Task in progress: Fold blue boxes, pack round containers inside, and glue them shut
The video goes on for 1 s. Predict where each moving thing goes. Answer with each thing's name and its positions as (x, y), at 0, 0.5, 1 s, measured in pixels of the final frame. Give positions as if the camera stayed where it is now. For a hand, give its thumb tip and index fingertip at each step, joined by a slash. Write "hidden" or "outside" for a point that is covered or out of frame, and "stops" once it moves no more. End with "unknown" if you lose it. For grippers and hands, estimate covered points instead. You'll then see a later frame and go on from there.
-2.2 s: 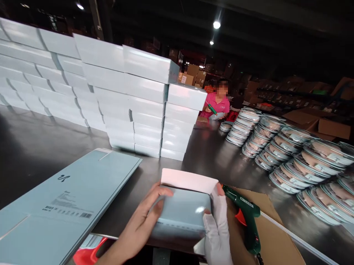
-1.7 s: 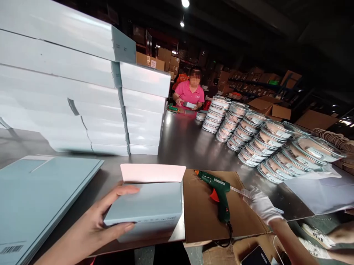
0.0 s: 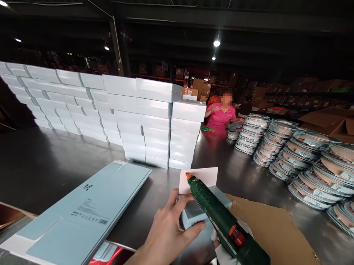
light blue box: (200, 210) (197, 219) (192, 222)
green hot glue gun: hidden (261, 226) (237, 216)
left hand: (196, 222)/(195, 201) (188, 216)/(188, 199) (177, 234)/(183, 209)

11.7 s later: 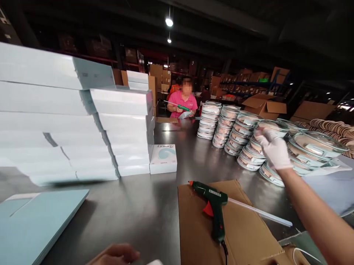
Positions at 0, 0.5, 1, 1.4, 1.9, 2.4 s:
light blue box: hidden hidden (152, 239) (145, 240) (140, 246) (130, 245)
green hot glue gun: (213, 202) (213, 202) (213, 202) (213, 202) (209, 199) (219, 188)
round clear container: (272, 128) (231, 157) (148, 214) (142, 235) hidden hidden

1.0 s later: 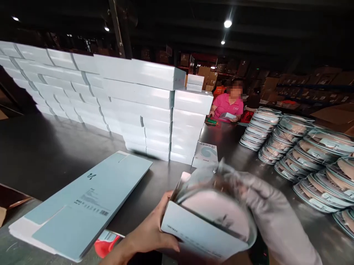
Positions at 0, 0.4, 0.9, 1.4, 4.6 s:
light blue box: (202, 228) (197, 226) (191, 228) (183, 222) (188, 220)
green hot glue gun: (255, 220) (255, 220) (253, 220) (270, 214) (270, 226)
round clear container: (216, 206) (194, 219) hidden hidden hidden
left hand: (181, 261)/(183, 194) outside/(182, 222) (170, 236)/(175, 211) (170, 231)/(172, 209) (173, 229)/(179, 203)
right hand: (234, 191)/(230, 179) (218, 249)/(211, 218) (251, 227)/(252, 226) (273, 218)/(262, 224) (265, 236)/(254, 232)

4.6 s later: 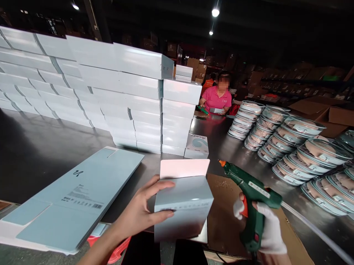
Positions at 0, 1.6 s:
light blue box: (183, 200) (263, 104)
green hot glue gun: (252, 195) (237, 200)
left hand: (170, 210)/(174, 187) (136, 184)/(139, 172)
right hand: (248, 204)/(240, 203) (240, 139)/(276, 113)

